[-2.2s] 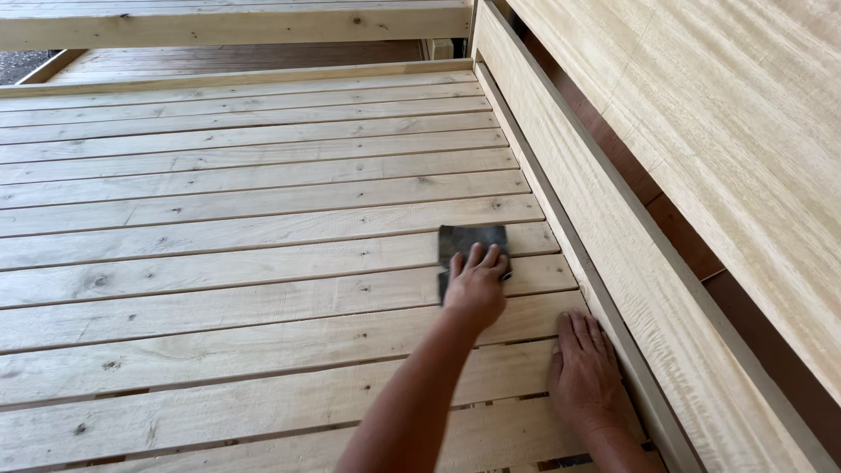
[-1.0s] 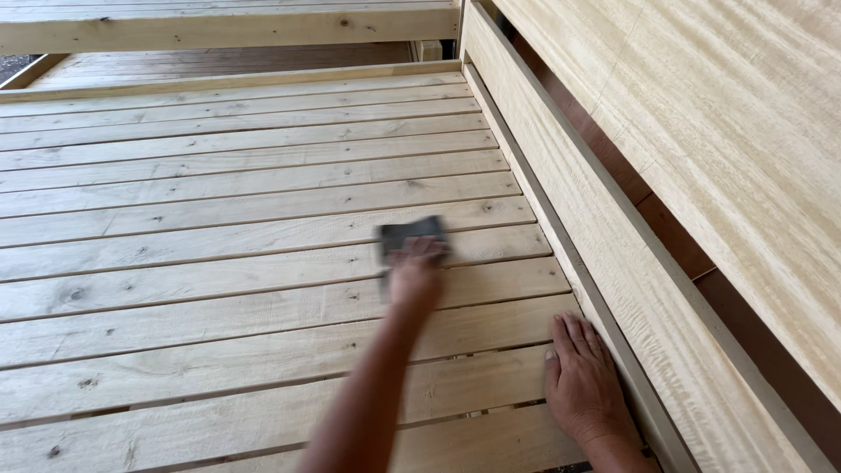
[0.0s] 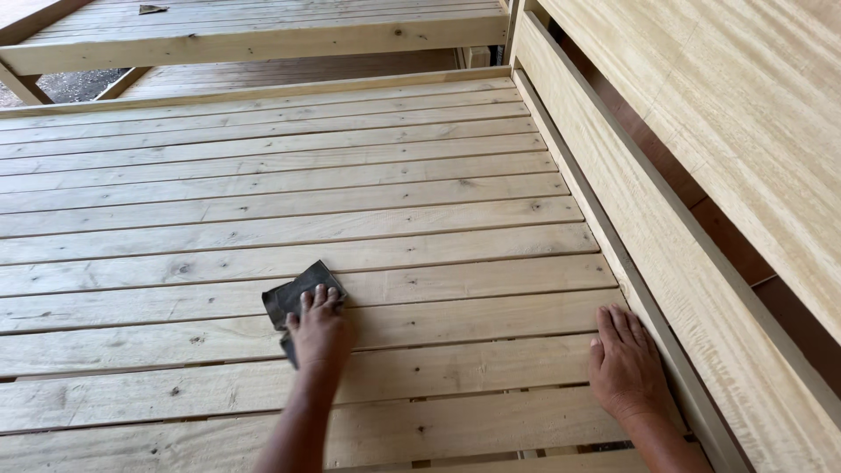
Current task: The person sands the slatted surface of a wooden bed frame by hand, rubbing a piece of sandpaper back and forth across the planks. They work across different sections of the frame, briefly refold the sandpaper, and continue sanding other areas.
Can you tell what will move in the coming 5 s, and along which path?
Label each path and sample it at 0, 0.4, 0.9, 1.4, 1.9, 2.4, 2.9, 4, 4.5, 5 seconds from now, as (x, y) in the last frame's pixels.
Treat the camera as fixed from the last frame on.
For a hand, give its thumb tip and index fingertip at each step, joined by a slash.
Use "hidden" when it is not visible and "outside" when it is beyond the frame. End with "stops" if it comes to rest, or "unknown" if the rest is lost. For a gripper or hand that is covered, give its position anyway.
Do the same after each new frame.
dark gray sandpaper sheet: (305, 306) (478, 307) (381, 315) (327, 332) (406, 315) (452, 310) (419, 320) (444, 290) (475, 264) (463, 261)
left hand: (343, 315)/(336, 282) (500, 336)/(508, 303) (410, 335)/(408, 302) (360, 341)/(360, 313) (420, 336)/(438, 308) (469, 343)/(483, 308) (435, 350)/(453, 318) (461, 309)/(476, 287) (492, 292)/(505, 285) (483, 292)/(491, 292)
right hand: (596, 338)/(607, 307) (596, 330)/(603, 300) (591, 326)/(599, 295) (591, 325)/(600, 292) (587, 319)/(599, 288) (585, 320)/(598, 288) (585, 323)/(596, 291) (590, 326)/(598, 297) stops

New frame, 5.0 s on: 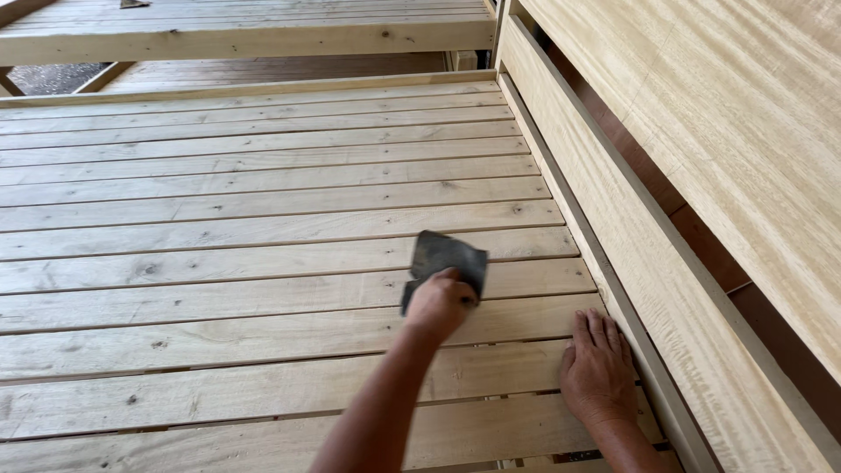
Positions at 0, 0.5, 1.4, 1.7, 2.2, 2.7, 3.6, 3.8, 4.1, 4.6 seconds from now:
dark gray sandpaper sheet: (445, 271) (432, 273) (438, 272) (499, 268) (503, 269) (270, 283) (455, 300) (279, 312) (464, 301) (296, 316)
left hand: (466, 303)/(474, 303) (442, 303)/(460, 299) (450, 306)/(463, 300) (523, 299)/(530, 296) (522, 295)/(534, 292) (300, 305)/(304, 290) (479, 324)/(494, 308) (321, 336)/(322, 297) (496, 320)/(504, 304) (344, 314)/(341, 286)

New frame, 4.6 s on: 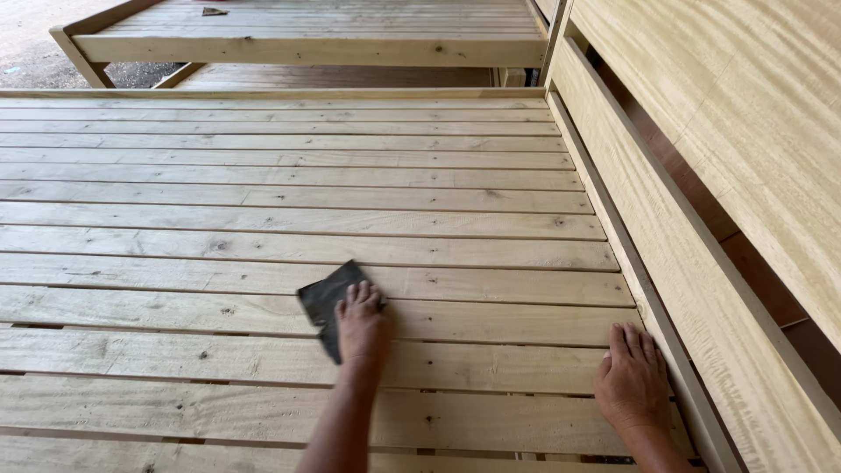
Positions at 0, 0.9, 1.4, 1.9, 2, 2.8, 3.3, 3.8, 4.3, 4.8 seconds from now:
dark gray sandpaper sheet: (340, 305) (459, 308) (268, 311) (226, 314) (177, 316) (239, 320) (247, 306) (253, 306) (252, 311) (229, 325)
left hand: (384, 308)/(383, 282) (490, 324)/(496, 290) (308, 305)/(310, 277) (269, 313)/(275, 289) (238, 325)/(238, 294) (269, 333)/(284, 305) (278, 321)/(289, 297) (275, 324)/(290, 297) (278, 325)/(291, 298) (256, 338)/(271, 305)
right hand: (607, 349)/(619, 321) (611, 342)/(623, 313) (573, 361)/(592, 331) (445, 353)/(468, 325) (446, 353)/(468, 327) (452, 356)/(475, 329) (451, 357)/(474, 331) (450, 358)/(473, 333) (440, 358)/(475, 335) (441, 357)/(476, 335)

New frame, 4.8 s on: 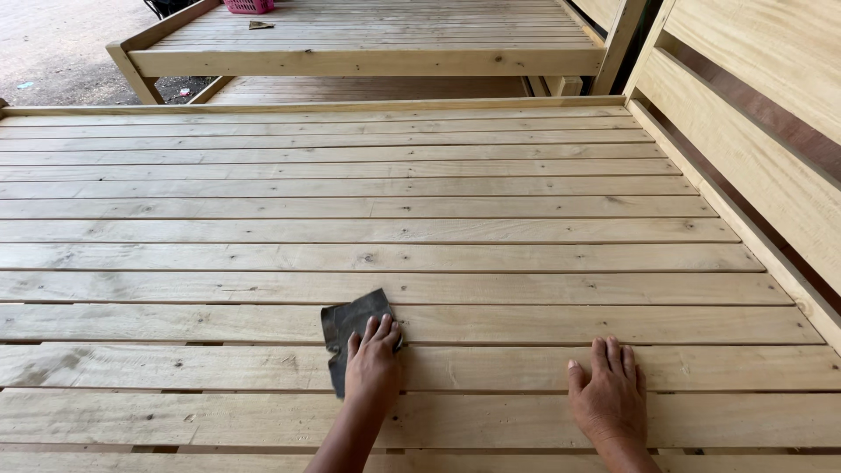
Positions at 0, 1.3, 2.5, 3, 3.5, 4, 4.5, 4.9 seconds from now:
dark gray sandpaper sheet: (360, 335) (371, 335) (377, 314) (436, 313) (426, 319) (349, 320) (191, 335) (291, 320)
left hand: (390, 347)/(396, 314) (400, 346)/(406, 318) (407, 325)/(413, 299) (464, 324)/(478, 302) (459, 327)/(463, 301) (383, 332)/(385, 301) (230, 334)/(236, 302) (317, 332)/(330, 303)
right hand: (574, 359)/(602, 336) (574, 360)/(603, 338) (573, 364)/(601, 340) (571, 363)/(601, 337) (564, 350)/(594, 324) (457, 355)/(480, 319) (413, 357)/(437, 324) (417, 359)/(441, 329)

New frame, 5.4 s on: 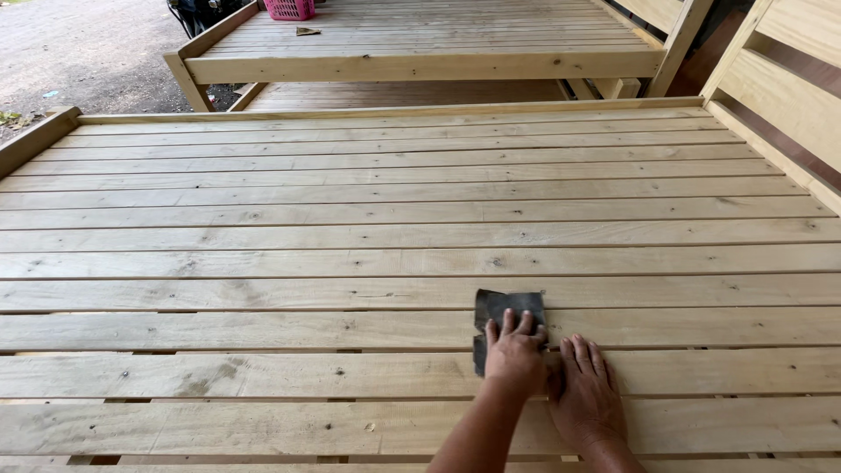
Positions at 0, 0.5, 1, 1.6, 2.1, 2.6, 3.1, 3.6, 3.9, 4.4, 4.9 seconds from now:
dark gray sandpaper sheet: (509, 327) (428, 322) (352, 333) (293, 336) (300, 333) (379, 330) (362, 329) (269, 339) (336, 343) (368, 338) (326, 324)
left hand: (536, 345)/(544, 318) (461, 336)/(460, 301) (403, 325)/(394, 301) (337, 323)/(333, 299) (333, 329)/(337, 305) (401, 341)/(416, 317) (383, 343)/(396, 311) (306, 340)/(305, 314) (355, 358)/(372, 335) (388, 351)/(399, 322) (356, 333)/(359, 303)
right hand: (553, 367)/(567, 336) (546, 367)/(563, 335) (541, 364)/(558, 333) (549, 356)/(563, 325) (457, 362)/(469, 330) (463, 364)/(473, 333) (466, 362)/(476, 332) (470, 362)/(480, 334) (472, 364)/(481, 336) stops

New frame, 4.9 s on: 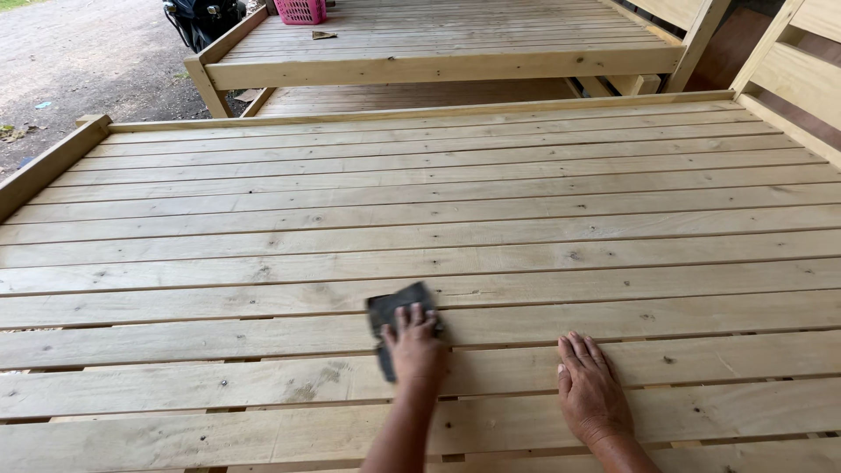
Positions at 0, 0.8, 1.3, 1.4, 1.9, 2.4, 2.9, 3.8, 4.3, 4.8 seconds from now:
dark gray sandpaper sheet: (402, 325) (435, 334) (419, 330) (472, 335) (409, 310) (386, 312) (424, 301) (460, 301) (394, 301) (432, 287)
left hand: (435, 332)/(432, 302) (458, 346)/(467, 321) (456, 337)/(449, 312) (499, 349)/(501, 320) (445, 309)/(437, 280) (421, 299)/(412, 282) (454, 298)/(451, 281) (489, 311)/(485, 281) (418, 300)/(424, 282) (454, 312)/(464, 303)
right hand: (561, 360)/(565, 332) (563, 361)/(565, 334) (559, 361)/(563, 331) (557, 361)/(562, 331) (543, 366)/(548, 331) (534, 371)/(537, 335) (537, 370)/(540, 332) (538, 373)/(539, 338) stops

